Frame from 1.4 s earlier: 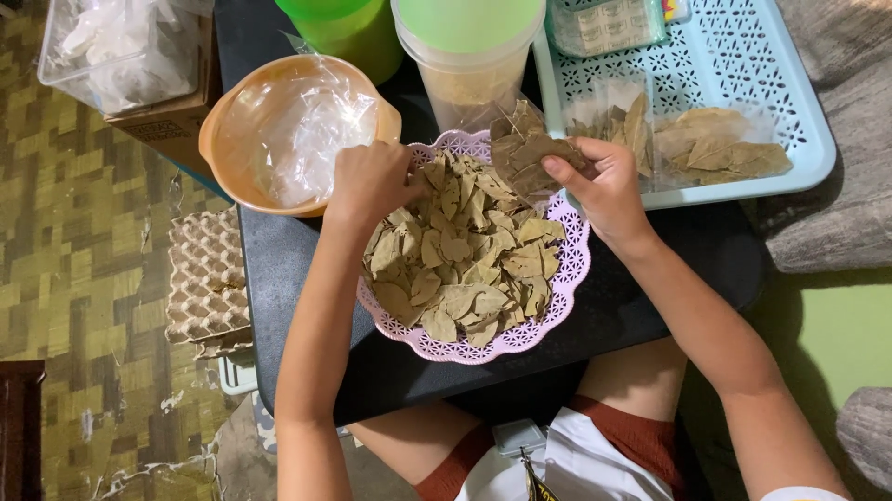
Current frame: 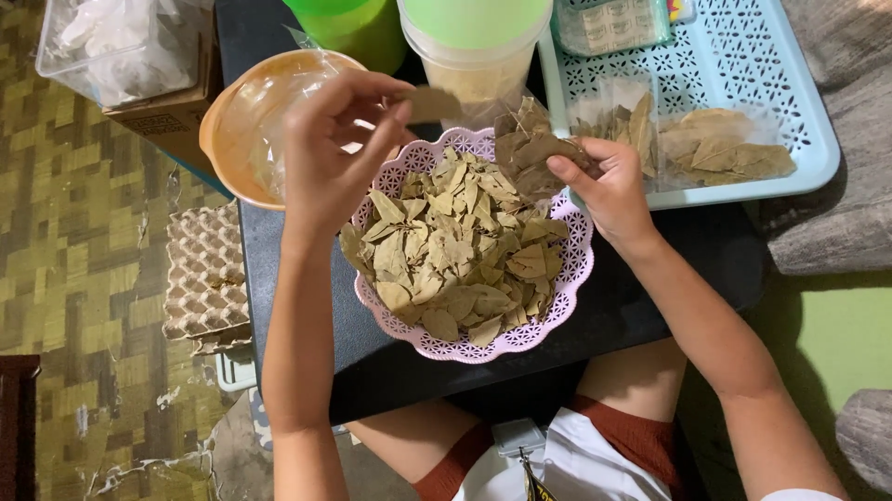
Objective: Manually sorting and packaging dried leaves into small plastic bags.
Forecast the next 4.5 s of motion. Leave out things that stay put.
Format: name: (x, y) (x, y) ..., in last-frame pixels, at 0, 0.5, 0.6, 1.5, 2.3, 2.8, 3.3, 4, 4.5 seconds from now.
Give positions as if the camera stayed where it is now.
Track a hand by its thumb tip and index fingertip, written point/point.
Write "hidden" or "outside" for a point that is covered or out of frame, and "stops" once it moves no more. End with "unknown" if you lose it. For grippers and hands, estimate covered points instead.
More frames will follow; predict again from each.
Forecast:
small clear plastic bag of dried leaves: (531, 149) (521, 160) (521, 160) (522, 167) (521, 173) (521, 179) (523, 179) (526, 172) (525, 172)
single dried bay leaf: (428, 104) (460, 139) (448, 133) (479, 164) (480, 173) (504, 197) (519, 200) hidden hidden
left hand: (408, 110)/(409, 94) (444, 139)/(448, 126) (435, 130)/(438, 117) (463, 158)/(459, 150) (453, 178)/(456, 171) (474, 198)/(475, 188) (498, 204)/(497, 194) (505, 186)/(506, 190) (506, 203)/(509, 195)
right hand: (551, 164)/(543, 151) (539, 176)/(529, 169) (538, 177)/(528, 168) (533, 171)/(532, 181) (531, 176)/(530, 182) (530, 179)/(526, 180) (527, 179)/(525, 176) (538, 165)/(535, 169) (537, 167)/(535, 170)

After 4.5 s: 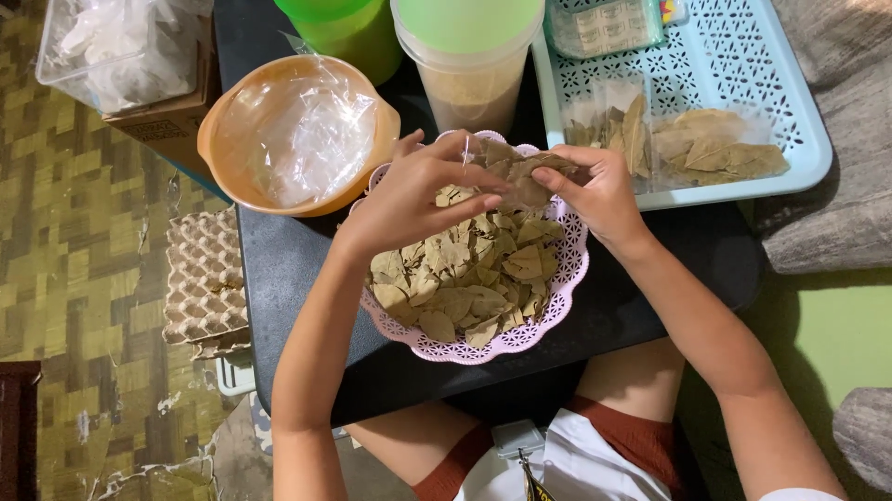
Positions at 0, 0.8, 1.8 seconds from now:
left hand: (499, 204)/(502, 196) (513, 203)/(533, 178) (506, 202)/(512, 189)
right hand: (530, 168)/(528, 170) (538, 163)/(543, 159) (536, 163)/(532, 168)

